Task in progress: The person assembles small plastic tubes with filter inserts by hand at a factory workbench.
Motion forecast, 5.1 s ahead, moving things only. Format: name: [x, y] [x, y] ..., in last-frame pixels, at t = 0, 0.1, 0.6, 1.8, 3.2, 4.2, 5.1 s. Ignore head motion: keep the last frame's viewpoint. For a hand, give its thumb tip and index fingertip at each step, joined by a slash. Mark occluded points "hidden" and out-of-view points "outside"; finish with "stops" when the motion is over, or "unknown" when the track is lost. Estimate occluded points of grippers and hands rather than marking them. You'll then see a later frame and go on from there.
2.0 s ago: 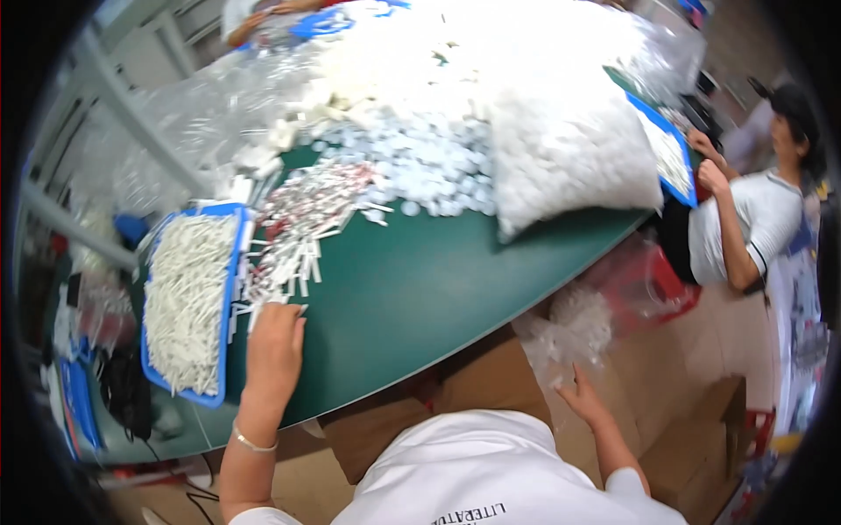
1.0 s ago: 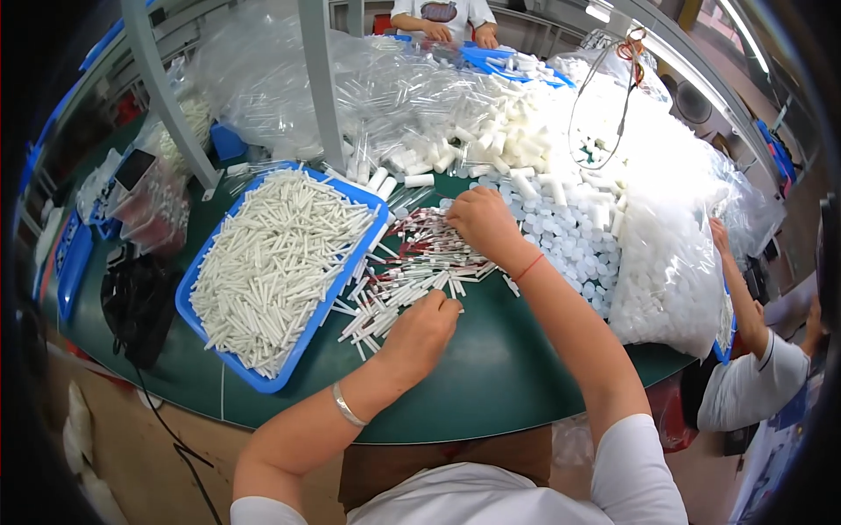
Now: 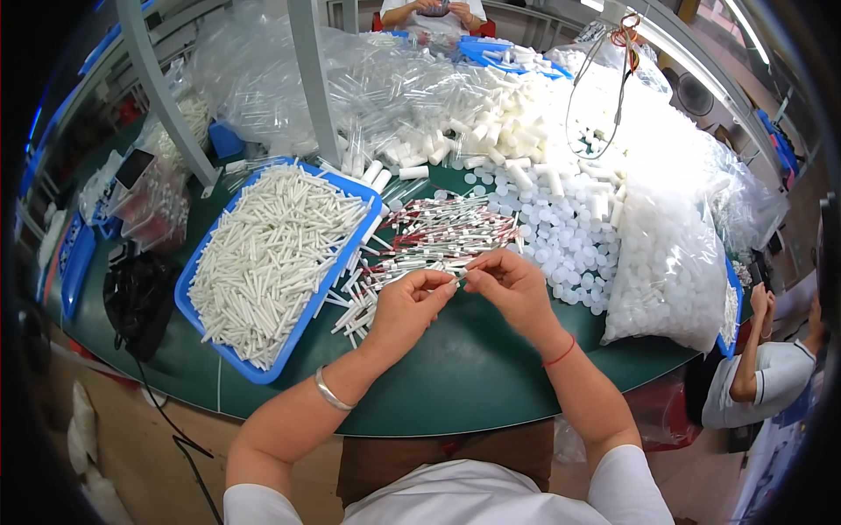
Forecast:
thin white sleeve tube: [453, 280] [454, 282] [550, 227] [523, 253] [528, 240] hidden hidden
thin wire insert with white core: [467, 272] [463, 277] [571, 217] [499, 247] hidden hidden hidden
round translucent cap: hidden hidden hidden [461, 242] [511, 237] [489, 251] [480, 263]
left hand: [452, 290]/[452, 284] [451, 290]/[450, 283] [499, 272]/[495, 256] [454, 243]/[462, 231] [430, 173]/[424, 170] [482, 273]/[479, 254] [462, 258]/[469, 257]
right hand: [473, 276]/[472, 269] [469, 281]/[468, 273] [563, 214]/[555, 219] [504, 253]/[505, 242] [520, 237]/[517, 239] [492, 259]/[493, 250] [488, 265]/[491, 257]

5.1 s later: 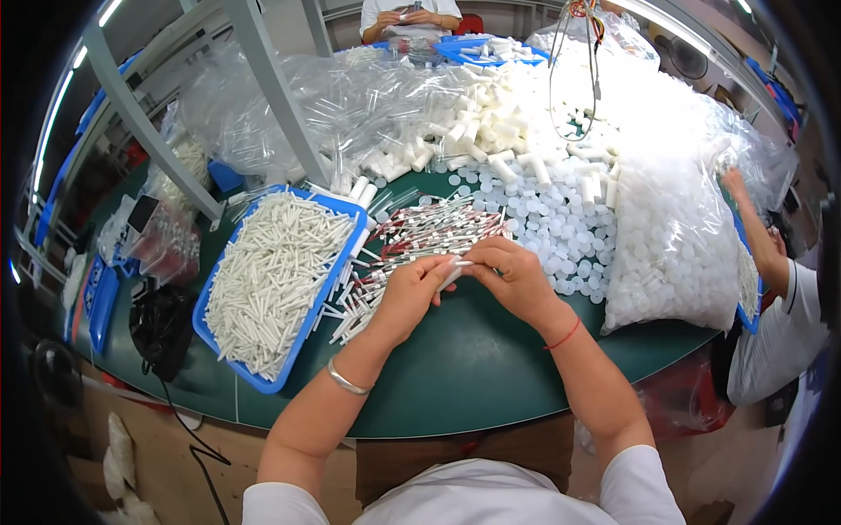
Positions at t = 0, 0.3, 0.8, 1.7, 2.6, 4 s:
white filter cylinder: [451, 273] [452, 268] [467, 252] [450, 278] [459, 289] [482, 341]
clear plastic tube: hidden hidden hidden [434, 278] [458, 290] [482, 341]
left hand: [446, 261]/[457, 258] [452, 269]/[445, 250] [411, 197]/[404, 190] [454, 278]/[445, 272] [450, 276]/[460, 303] [476, 298]/[513, 322]
right hand: [471, 264]/[473, 257] [472, 278]/[459, 257] [471, 267]/[473, 247] [464, 288]/[453, 268] [458, 290]/[424, 273] [489, 362]/[479, 311]

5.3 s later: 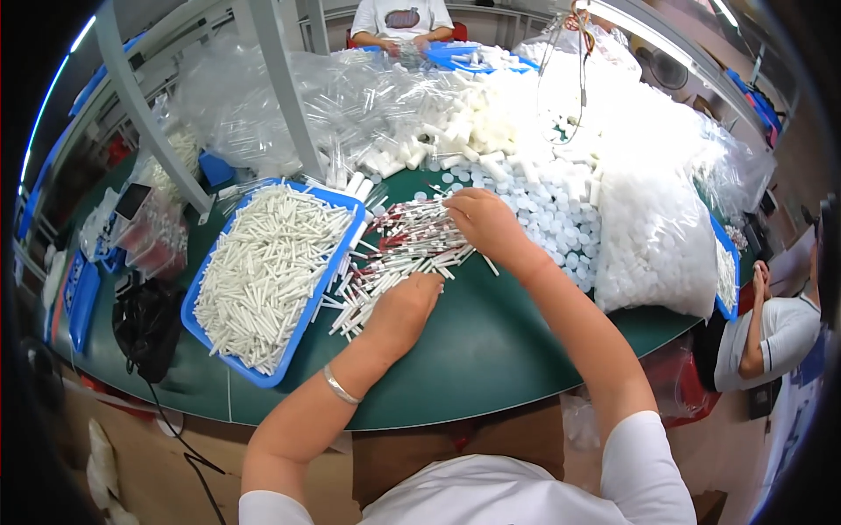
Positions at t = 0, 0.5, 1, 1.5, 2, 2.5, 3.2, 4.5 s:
thin white sleeve tube: hidden hidden [413, 277] [435, 273] [441, 276] [457, 276] [551, 327] [561, 316]
thin wire insert with white core: hidden hidden [470, 227] [459, 254] [454, 264] [466, 275] [563, 311] [543, 305]
left hand: [437, 293]/[437, 283] [435, 289]/[435, 280] [428, 276]/[427, 269] [435, 275]/[440, 271] [437, 279]/[443, 274] [453, 286]/[457, 286] [521, 287]/[514, 269] [523, 301]/[523, 284]
right hand: [454, 218]/[451, 214] [453, 233]/[452, 230] [471, 233]/[464, 227] [466, 251]/[461, 244] [469, 252]/[464, 250] [472, 278]/[464, 272] [562, 312]/[559, 310] [552, 314]/[554, 308]

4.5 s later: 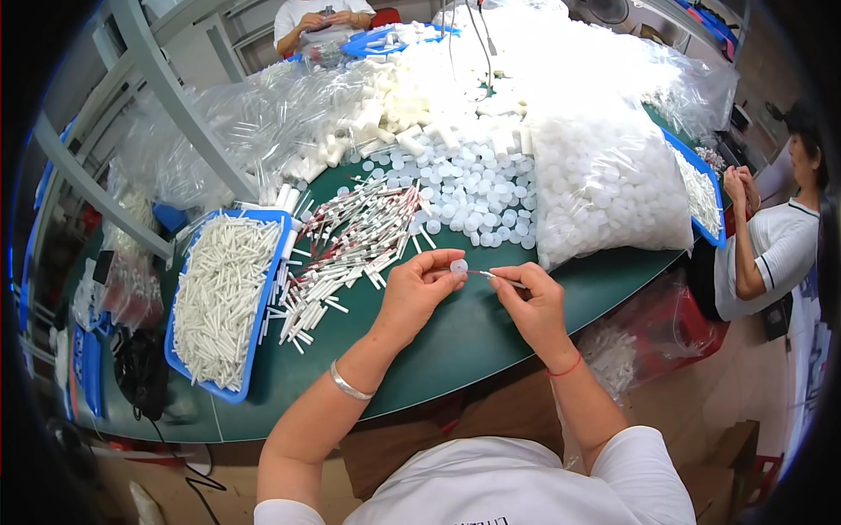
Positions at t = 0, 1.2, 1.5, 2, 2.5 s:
thin wire insert with white core: [485, 273] [446, 250] hidden hidden hidden
round translucent cap: [459, 266] [439, 249] [448, 207] [460, 198] [417, 220]
white filter cylinder: hidden hidden hidden [403, 142] [409, 237]
left hand: [459, 273]/[460, 255] [436, 256]/[437, 242] [421, 174]/[424, 156] [412, 156]/[407, 144] [416, 247]/[412, 235]
right hand: [496, 280]/[498, 274] [450, 247]/[455, 257] [455, 199]/[457, 207] [462, 186]/[463, 193] [425, 233]/[419, 223]

